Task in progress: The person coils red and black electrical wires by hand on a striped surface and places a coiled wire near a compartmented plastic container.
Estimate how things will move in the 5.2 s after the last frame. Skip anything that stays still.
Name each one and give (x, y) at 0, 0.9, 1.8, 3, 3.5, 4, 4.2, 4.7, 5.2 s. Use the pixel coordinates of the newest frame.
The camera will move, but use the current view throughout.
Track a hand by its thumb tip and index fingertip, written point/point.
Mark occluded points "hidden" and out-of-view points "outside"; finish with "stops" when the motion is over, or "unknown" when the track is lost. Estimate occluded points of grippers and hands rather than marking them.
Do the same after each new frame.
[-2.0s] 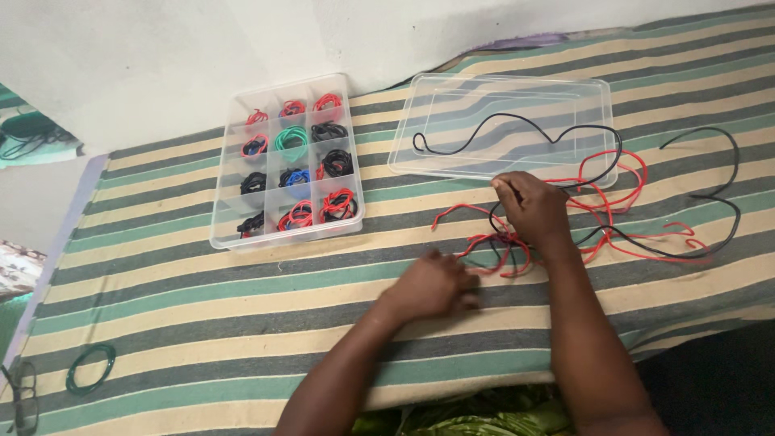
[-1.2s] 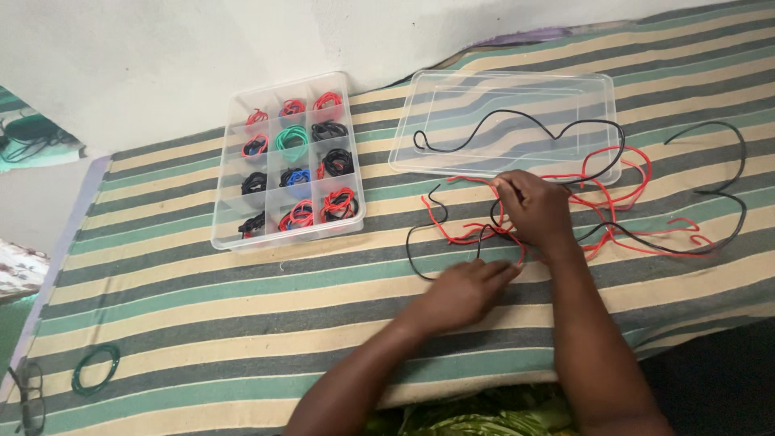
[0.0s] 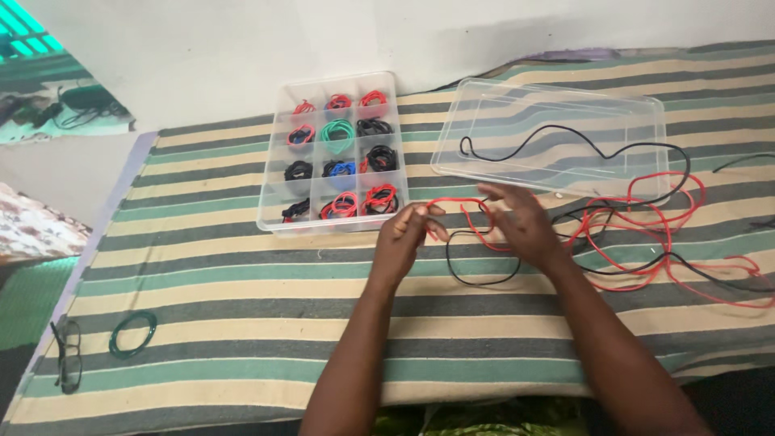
red wire: (458, 202) (457, 189) (443, 218) (494, 239) (481, 237) (493, 237) (494, 241) (492, 244) (501, 249)
left hand: (419, 206)/(437, 212) (423, 214)/(440, 192) (452, 229)/(451, 211) (487, 263)/(483, 259) (475, 239)/(488, 246) (479, 257)/(497, 245) (488, 266)/(501, 252) (487, 267)/(501, 257) (498, 272)/(505, 261)
right hand: (492, 211)/(483, 188) (486, 231)/(487, 228) (452, 281)/(445, 268) (497, 231)/(488, 231) (491, 228)/(487, 230) (503, 214)/(490, 222) (506, 217)/(490, 226) (499, 216)/(486, 227) (499, 216)/(487, 234)

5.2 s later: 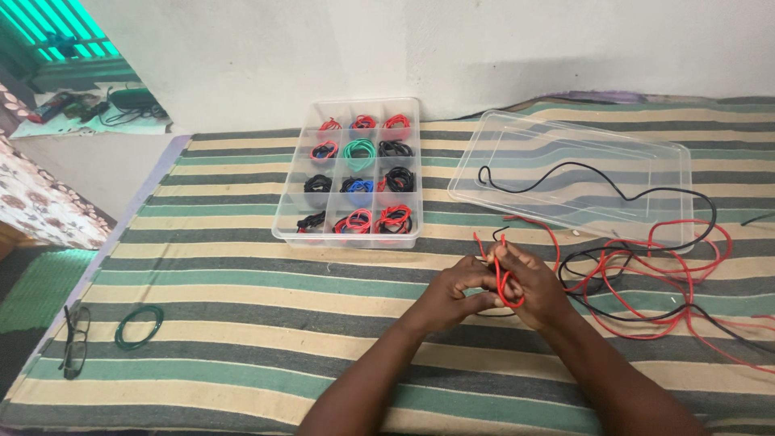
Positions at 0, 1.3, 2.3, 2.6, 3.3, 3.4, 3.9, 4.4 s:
red wire: (505, 281) (506, 263) (486, 251) (490, 253) (481, 253) (484, 253) (481, 253) (479, 249)
left hand: (500, 303)/(508, 293) (492, 274)/(499, 259) (473, 259)/(470, 225) (481, 265)/(483, 238) (474, 259)/(479, 231) (477, 262)/(485, 235) (466, 253)/(475, 229) (470, 255)/(470, 227)
right hand: (506, 247)/(492, 264) (513, 240)/(502, 241) (500, 245)/(497, 230) (503, 238)/(502, 223) (489, 255)/(488, 229) (489, 254)/(493, 238) (494, 257)/(502, 244) (496, 251)/(487, 243)

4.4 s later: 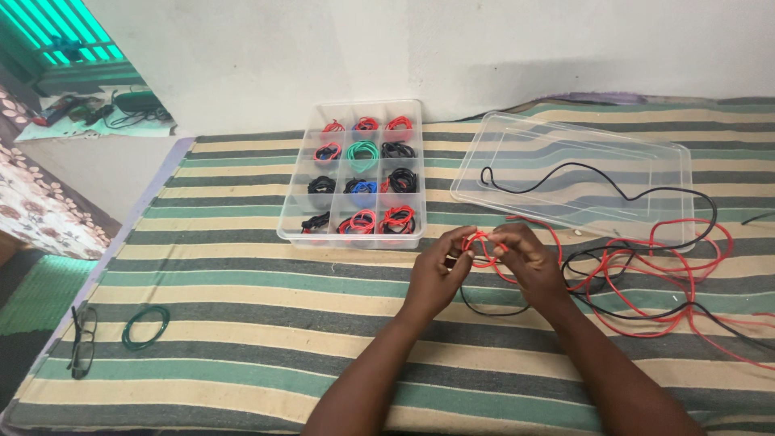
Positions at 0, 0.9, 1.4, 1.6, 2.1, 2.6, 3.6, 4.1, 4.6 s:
left hand: (473, 255)/(473, 227) (472, 255)/(480, 263) (484, 267)/(483, 264) (481, 265)/(480, 252) (477, 261)/(475, 239) (478, 261)/(478, 240) (460, 247)/(463, 230) (457, 251)/(463, 238) (460, 248)/(464, 236)
right hand: (499, 251)/(490, 243) (500, 242)/(488, 244) (513, 239)/(498, 240) (511, 239)/(497, 237) (507, 240)/(501, 233) (499, 238)/(496, 227) (479, 262)/(466, 263) (489, 255)/(474, 259) (491, 251)/(477, 257)

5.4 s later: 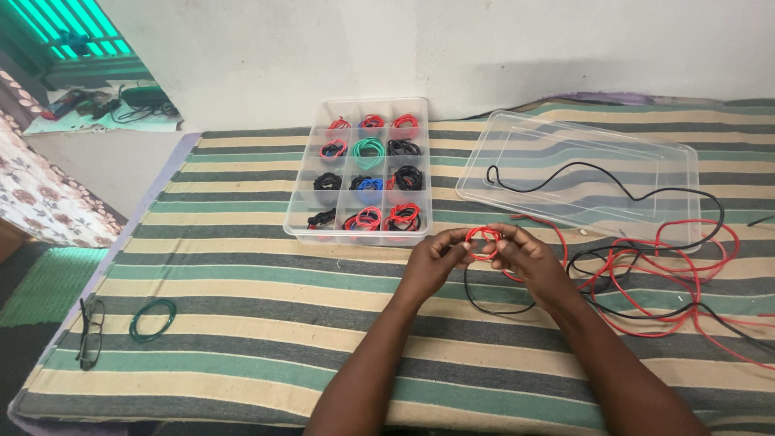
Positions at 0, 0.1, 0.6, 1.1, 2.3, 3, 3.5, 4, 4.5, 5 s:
red wire: (483, 243) (484, 244) (431, 211) (381, 201) (363, 181) stops
red wire: (564, 249) (564, 249) (564, 249) (564, 249) (564, 249) (564, 249) (475, 256) (462, 280) (454, 240) (429, 230)
left hand: (466, 244)/(471, 232) (467, 245)/(472, 231) (417, 215)/(419, 206) (368, 205)/(366, 197) (330, 170)/(331, 173) (498, 296)/(510, 281) (461, 263)/(460, 256) (445, 266)/(449, 254) (415, 244)/(439, 242) (385, 249)/(410, 222)
right hand: (502, 244)/(489, 230) (503, 244)/(490, 230) (501, 245)/(503, 218) (498, 250)/(500, 221) (496, 258)/(490, 246) (503, 242)/(501, 234) (475, 295)/(474, 252) (508, 262)/(504, 260) (503, 231)/(496, 225) (490, 246)/(490, 234)

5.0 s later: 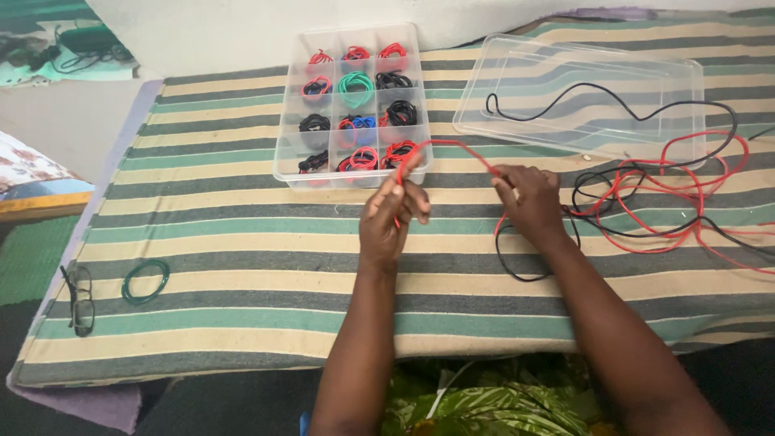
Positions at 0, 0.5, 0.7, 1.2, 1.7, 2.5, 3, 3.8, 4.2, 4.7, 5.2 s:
red wire: (458, 145) (477, 139) (493, 149) (419, 217) (459, 207) (537, 197) (500, 210) (502, 188) (510, 210) (503, 204) (505, 204)
left hand: (395, 186)/(417, 158) (403, 185)/(422, 188) (428, 219)/(448, 202) (360, 168)/(366, 146) (420, 180)/(412, 165) (504, 252)/(509, 251) (478, 226)/(489, 229) (464, 201)/(488, 205) (480, 211)/(492, 220) (469, 203)/(481, 210) (466, 199)/(481, 202)
right hand: (499, 179)/(498, 166) (528, 170)/(518, 155) (560, 151)/(557, 134) (450, 251)/(445, 240) (495, 220)/(490, 218) (542, 165)/(532, 163) (489, 202)/(479, 194) (512, 181)/(509, 161) (503, 209)/(494, 180) (489, 205)/(477, 181) (496, 195)/(486, 181)

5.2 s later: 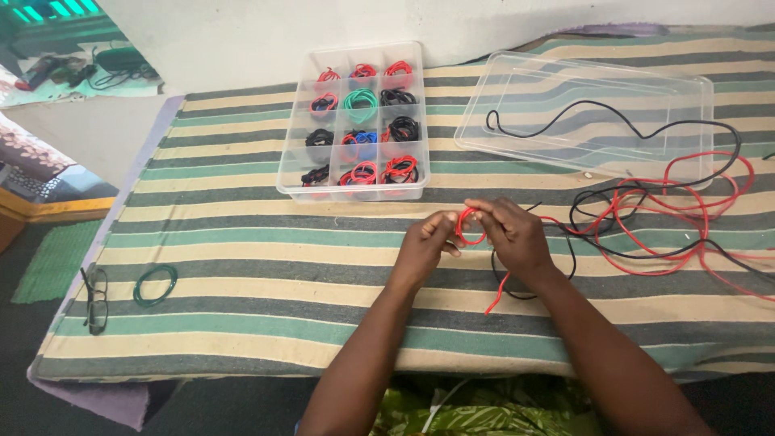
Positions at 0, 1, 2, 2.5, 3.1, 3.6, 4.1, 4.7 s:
red wire: (470, 226) (467, 221) (470, 211) (470, 210) (462, 207) (436, 203) (437, 204) (446, 210)
left hand: (452, 216)/(468, 220) (454, 221)/(459, 214) (450, 217)/(455, 213) (448, 213)/(457, 214) (441, 211)/(451, 210) (420, 201)/(427, 198) (418, 202)/(415, 194) (429, 209)/(434, 204)
right hand: (479, 214)/(469, 200) (479, 220)/(471, 195) (497, 207)/(497, 199) (482, 217)/(477, 211) (474, 232)/(478, 210) (492, 209)/(488, 201) (537, 184)/(540, 176) (522, 197)/(516, 182)

